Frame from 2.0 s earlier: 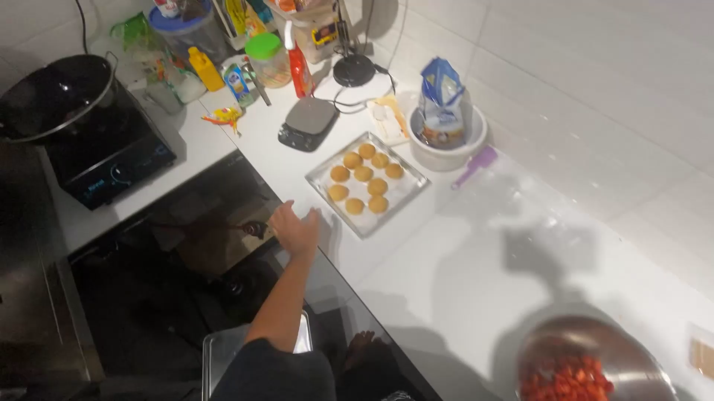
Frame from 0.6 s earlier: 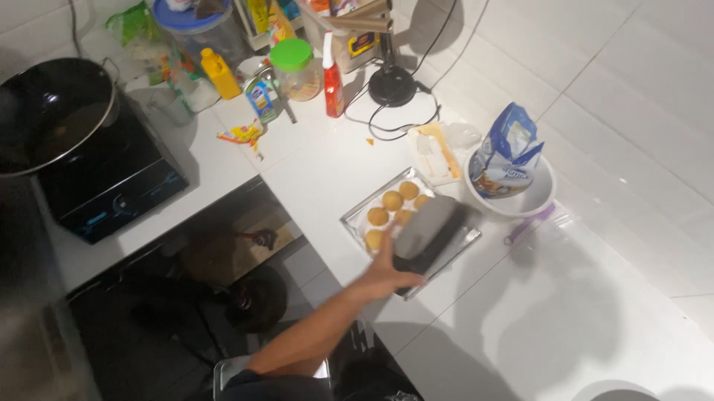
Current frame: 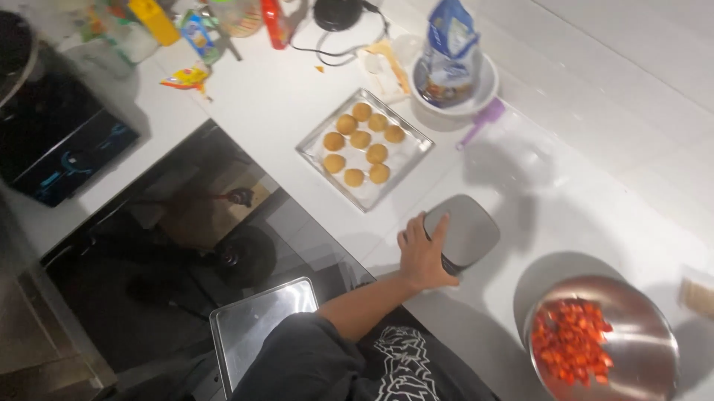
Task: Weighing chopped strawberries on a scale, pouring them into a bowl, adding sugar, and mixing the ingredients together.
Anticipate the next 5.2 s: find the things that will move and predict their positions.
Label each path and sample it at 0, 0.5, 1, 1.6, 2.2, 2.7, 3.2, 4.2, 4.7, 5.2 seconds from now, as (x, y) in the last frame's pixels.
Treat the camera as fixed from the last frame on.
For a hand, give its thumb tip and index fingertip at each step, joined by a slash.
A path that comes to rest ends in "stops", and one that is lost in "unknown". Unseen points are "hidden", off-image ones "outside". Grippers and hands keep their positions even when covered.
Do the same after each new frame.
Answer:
white scalloped bowl: hidden (555, 299) (473, 233) (472, 226) (465, 226) stops
large stainless steel mixing bowl: (602, 343) (602, 343) (602, 343) (602, 343) (602, 343) (639, 299) (564, 214) (527, 195) stops
left hand: (457, 275)/(445, 212) (444, 300)/(443, 277) (435, 299)/(437, 275) (424, 299)/(436, 274) (380, 249)/(384, 241) (386, 218)/(394, 209) (395, 204)/(402, 197) (418, 210)/(426, 205) (429, 214)/(440, 208) (429, 205)/(437, 192)

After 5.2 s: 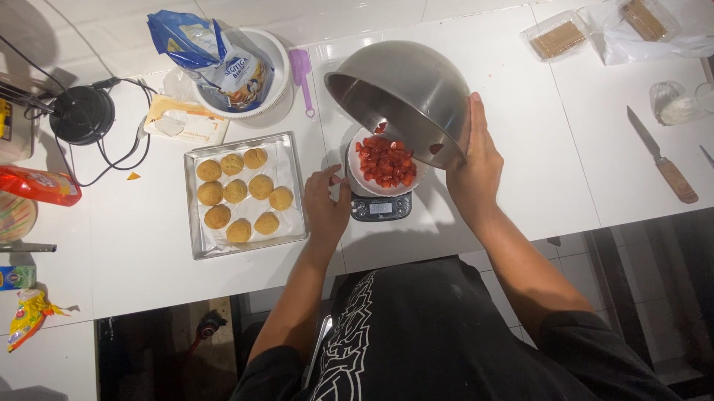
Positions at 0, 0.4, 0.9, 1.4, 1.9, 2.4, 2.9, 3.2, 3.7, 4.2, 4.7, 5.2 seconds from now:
white scalloped bowl: (384, 162) (386, 157) (377, 134) (499, 126) (529, 107) (367, 150) (377, 160) stops
large stainless steel mixing bowl: (399, 102) (422, 92) (532, 99) (502, 136) (515, 153) (581, 130) (600, 119) (599, 123) (589, 117) (506, 89) (440, 89) (431, 89)
left hand: (345, 182)/(339, 167) (365, 181)/(348, 173) (358, 157)/(360, 148) (461, 142)/(473, 115) (479, 117)/(481, 90) (351, 172)/(354, 170) (359, 175)/(346, 174) (395, 242)/(389, 218) (408, 240)/(397, 213) (365, 244)/(358, 222) (328, 256)/(317, 242) (318, 258)/(307, 245)
right hand: (439, 140)/(479, 99) (482, 128)/(507, 93) (522, 168)/(577, 144) (518, 181)/(520, 168) (526, 198)/(525, 187) (576, 198)/(573, 184) (588, 189)/(594, 169) (589, 191)/(594, 173) (579, 190)/(584, 169) (525, 139)/(530, 120) (479, 137)/(499, 90) (477, 138)/(494, 90)

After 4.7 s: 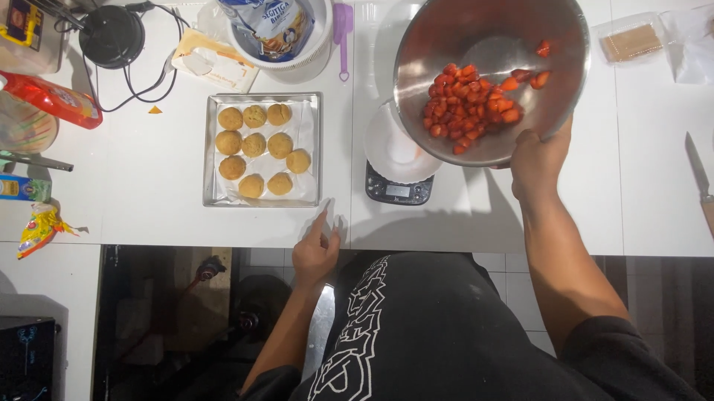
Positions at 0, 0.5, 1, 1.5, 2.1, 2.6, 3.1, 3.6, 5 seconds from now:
large stainless steel mixing bowl: (491, 76) (481, 75) (455, 82) (432, 88) (436, 84) (469, 58) (448, 53) (452, 49) (574, 148)
left hand: (336, 229)/(327, 213) (325, 229)/(317, 214) (318, 226)/(310, 212) (321, 224)/(314, 210) (360, 178)/(367, 164) (461, 64)/(504, 43) (440, 116)/(467, 107) (409, 123)/(430, 125) (321, 273)/(324, 270)
right hand: (522, 137)/(557, 89) (519, 138)/(551, 87) (508, 134)/(545, 81) (491, 134)/(516, 98) (505, 132)/(529, 88) (524, 128)/(548, 69) (529, 123)/(560, 39) (533, 120)/(567, 29) (556, 216)/(557, 206)

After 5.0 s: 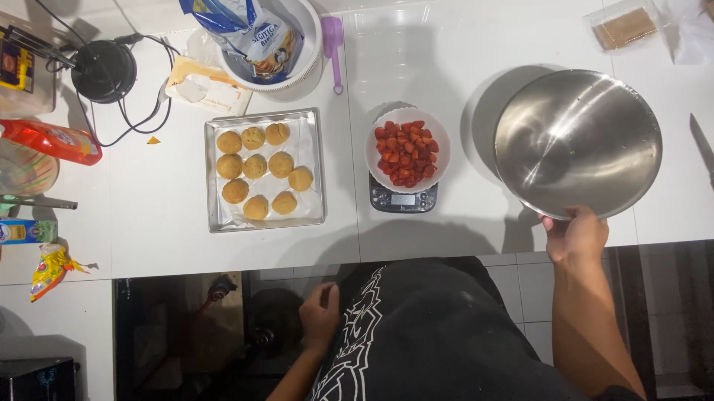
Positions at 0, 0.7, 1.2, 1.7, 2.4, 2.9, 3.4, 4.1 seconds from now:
white scalloped bowl: (407, 150) (407, 150) (407, 154) (577, 145) (575, 122) (618, 133) outside outside
large stainless steel mixing bowl: (578, 144) (556, 148) (556, 148) (556, 148) (556, 148) (556, 148) (556, 148) hidden
left hand: (334, 290)/(335, 286) (359, 216)/(353, 211) (370, 166)/(372, 155) (456, 186)/(442, 172) (455, 215)/(401, 175) (448, 206)/(423, 168) (643, 298)/(655, 274) outside
right hand: (567, 214)/(567, 203) (510, 220)/(510, 211) (435, 184)/(449, 150) (624, 154)/(636, 117) (636, 128)/(629, 95) (674, 160)/(679, 134) outside outside

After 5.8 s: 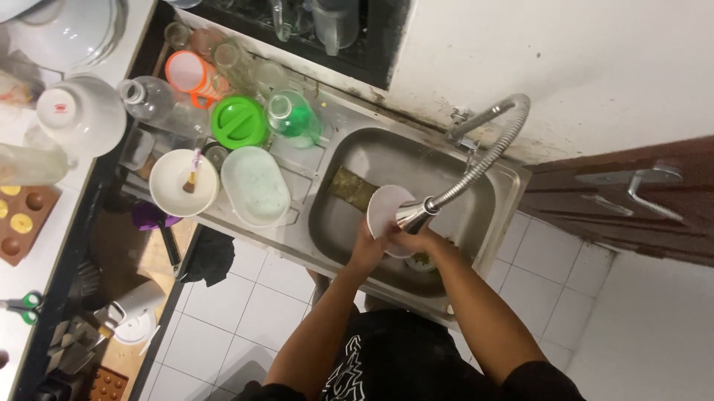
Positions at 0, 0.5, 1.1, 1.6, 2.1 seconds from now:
white scalloped bowl: (392, 217) (387, 228) (376, 221) (390, 208) (411, 210)
left hand: (391, 231)/(392, 216) (375, 249)/(365, 213) (359, 235)/(353, 210) (390, 231)/(363, 210) (396, 229)/(373, 199)
right hand: (383, 223)/(396, 222) (383, 208)/(379, 214) (378, 227)/(379, 228) (405, 213)/(415, 205) (419, 235)/(433, 220)

